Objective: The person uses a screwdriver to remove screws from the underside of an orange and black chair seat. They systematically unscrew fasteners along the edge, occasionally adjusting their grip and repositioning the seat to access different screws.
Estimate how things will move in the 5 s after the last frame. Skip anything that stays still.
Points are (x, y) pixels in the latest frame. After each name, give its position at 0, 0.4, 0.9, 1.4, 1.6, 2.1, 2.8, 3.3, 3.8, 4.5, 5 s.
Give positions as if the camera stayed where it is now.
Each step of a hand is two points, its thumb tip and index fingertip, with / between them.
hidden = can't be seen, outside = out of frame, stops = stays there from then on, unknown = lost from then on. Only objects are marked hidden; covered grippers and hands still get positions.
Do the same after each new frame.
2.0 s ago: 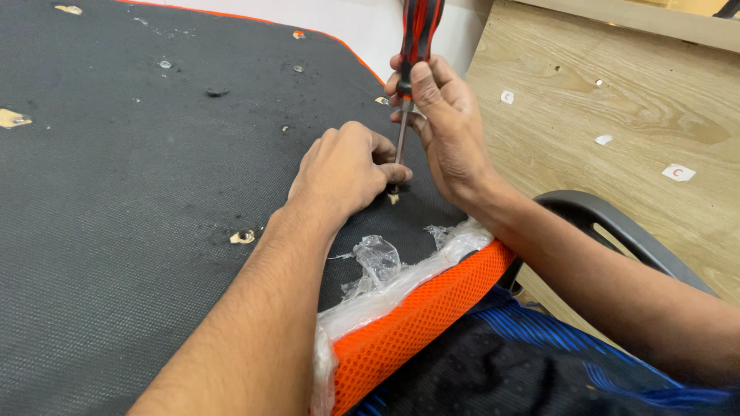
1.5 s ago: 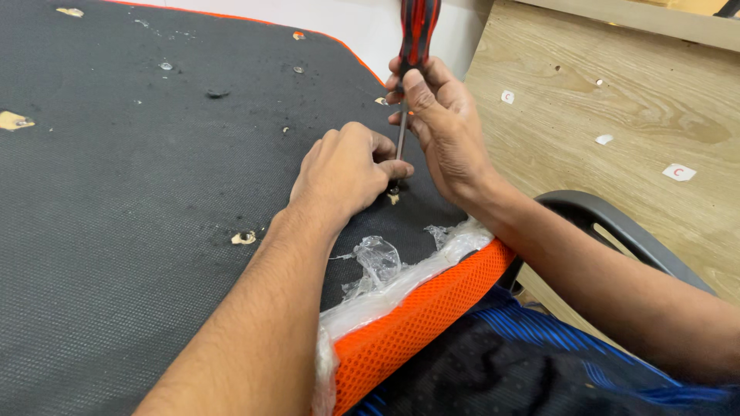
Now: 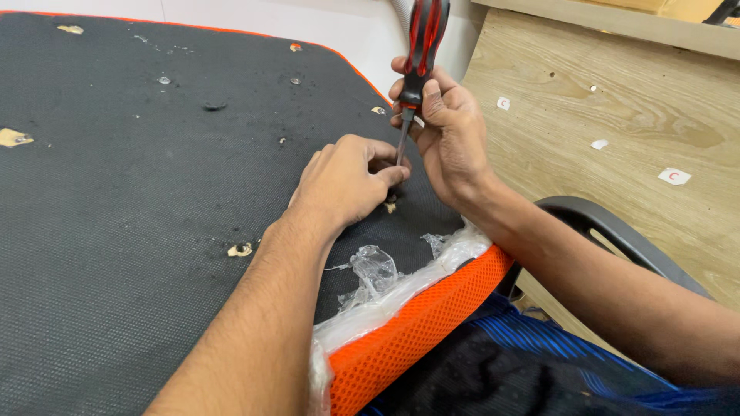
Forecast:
left hand: (406, 174)/(401, 166) (405, 187)/(386, 185) (405, 184)/(388, 172) (408, 177)/(398, 166) (408, 185)/(389, 179) (405, 178)/(391, 167) (407, 188)/(390, 183) (401, 184)/(388, 177) (407, 188)/(383, 189) (403, 188)/(378, 192) (404, 190)/(388, 183)
right hand: (428, 74)/(397, 65) (425, 75)/(405, 63) (424, 78)/(409, 66) (423, 82)/(406, 70) (406, 85)/(398, 70) (416, 81)/(398, 68) (420, 80)/(414, 60) (417, 79)/(403, 60) (414, 84)/(404, 57) (409, 89)/(401, 66) (407, 83)/(403, 60)

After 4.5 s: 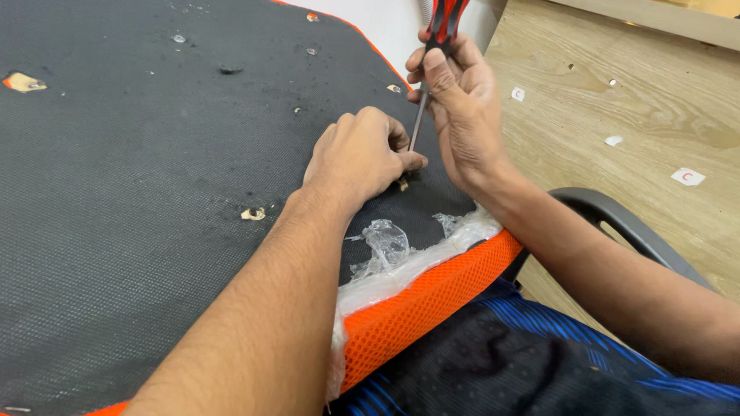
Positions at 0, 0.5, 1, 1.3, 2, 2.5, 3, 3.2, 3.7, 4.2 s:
red and black screwdriver: (435, 55) (442, 49) (441, 48) (432, 59) (447, 62) (441, 58) (436, 56) (413, 49) (349, 48) (363, 92)
left hand: (422, 166)/(395, 169) (422, 169)/(406, 161) (419, 172)/(410, 164) (422, 175)/(398, 171) (424, 162)/(407, 153) (424, 155)/(407, 149) (424, 140)/(422, 145) (421, 135)/(417, 123) (335, 75)/(331, 88) (346, 130)/(332, 130)
right hand: (436, 62)/(428, 39) (433, 55)/(430, 33) (442, 56)/(428, 38) (448, 52)/(435, 36) (464, 46)/(443, 37) (457, 46)/(437, 27) (458, 41)/(427, 30) (436, 53)/(411, 42) (384, 164)/(398, 156) (411, 172)/(407, 167)

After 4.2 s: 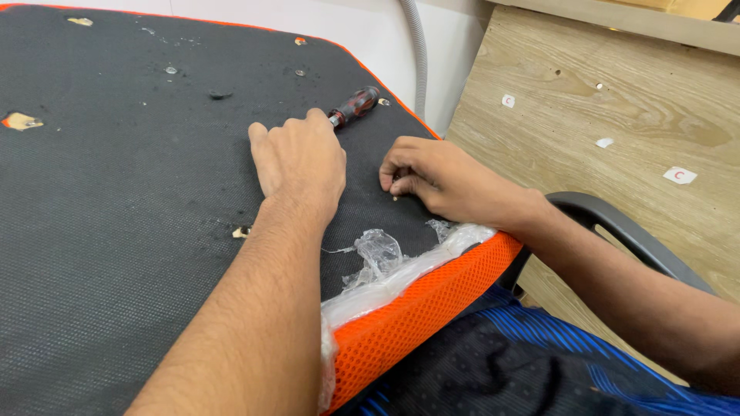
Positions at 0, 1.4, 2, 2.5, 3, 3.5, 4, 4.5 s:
right hand: (395, 190)/(391, 185) (402, 191)/(388, 191) (399, 192)/(389, 190) (394, 187)/(387, 179) (394, 190)/(386, 180) (392, 193)/(385, 185) (397, 185)/(387, 174) (389, 176)/(379, 179)

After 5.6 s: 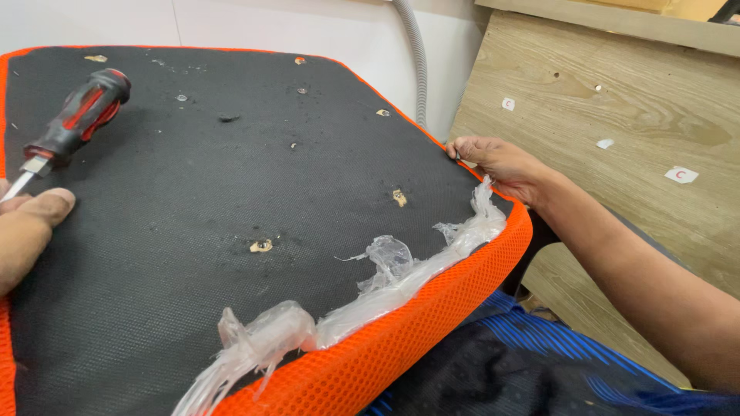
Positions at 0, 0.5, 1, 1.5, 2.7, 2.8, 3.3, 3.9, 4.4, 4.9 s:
red and black screwdriver: (60, 139) (81, 67) (121, 43) (151, 61) (145, 58) (138, 66) (87, 94) (162, 88) (175, 94) (184, 92)
orange and black chair seat: (243, 202) (262, 171) (248, 184) (240, 178) (244, 176) (244, 183) (220, 203) (199, 206) stops
small dark screw: (454, 155) (455, 133) (402, 131) (214, 189) (209, 198) (220, 179) (251, 170) (248, 181) hidden hidden
left hand: (65, 194)/(52, 219) (88, 136)/(77, 154) (110, 92)/(99, 138) (143, 108)/(133, 154) (143, 102)/(129, 168) (138, 105)/(127, 170) (87, 87)/(100, 143) (164, 104)/(177, 123) (162, 129)/(172, 158) (161, 135)/(171, 166)
right hand: (461, 140)/(457, 161) (459, 119)/(454, 135) (403, 114)/(398, 130) (213, 223)/(208, 203) (207, 225)/(202, 193) (217, 204)/(216, 172) (253, 176)/(244, 158) (274, 188)/(250, 175) (263, 191)/(263, 185) (257, 190)/(255, 175)

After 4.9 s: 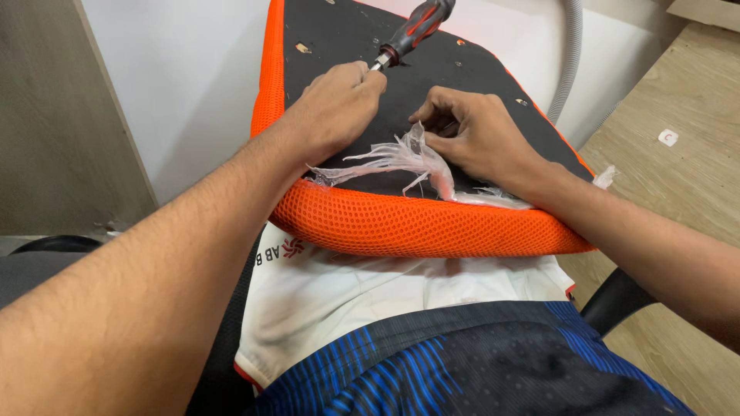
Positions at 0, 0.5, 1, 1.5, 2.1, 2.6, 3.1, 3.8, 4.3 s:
red and black screwdriver: (398, 47) (387, 50) (383, 57) (393, 61) (402, 66) (411, 60) (420, 53) (426, 52) (417, 52)
left hand: (373, 77)/(366, 105) (371, 73)/(362, 102) (376, 73)/(371, 97) (413, 138)/(390, 96) (417, 133)/(389, 80) (412, 66)/(409, 75) (405, 67)/(403, 97) (402, 71)/(399, 101) (401, 62)/(400, 89)

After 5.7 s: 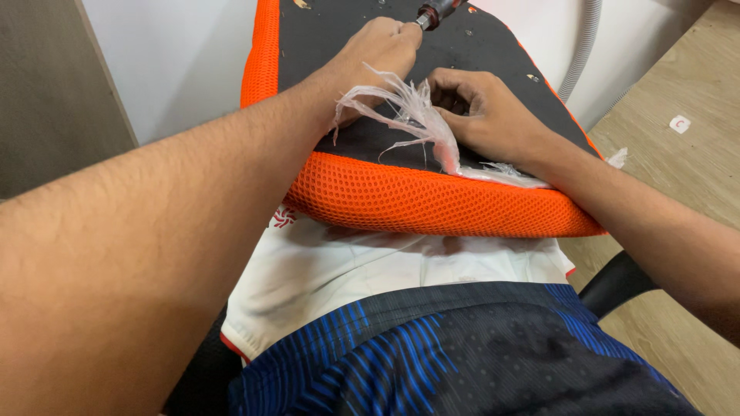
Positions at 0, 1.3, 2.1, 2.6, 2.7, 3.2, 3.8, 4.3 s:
right hand: (425, 115)/(419, 108) (427, 114)/(423, 92) (427, 120)/(422, 107) (431, 113)/(423, 99) (428, 112)/(430, 103) (428, 114)/(429, 103) (425, 114)/(424, 106) (423, 119)/(423, 101)

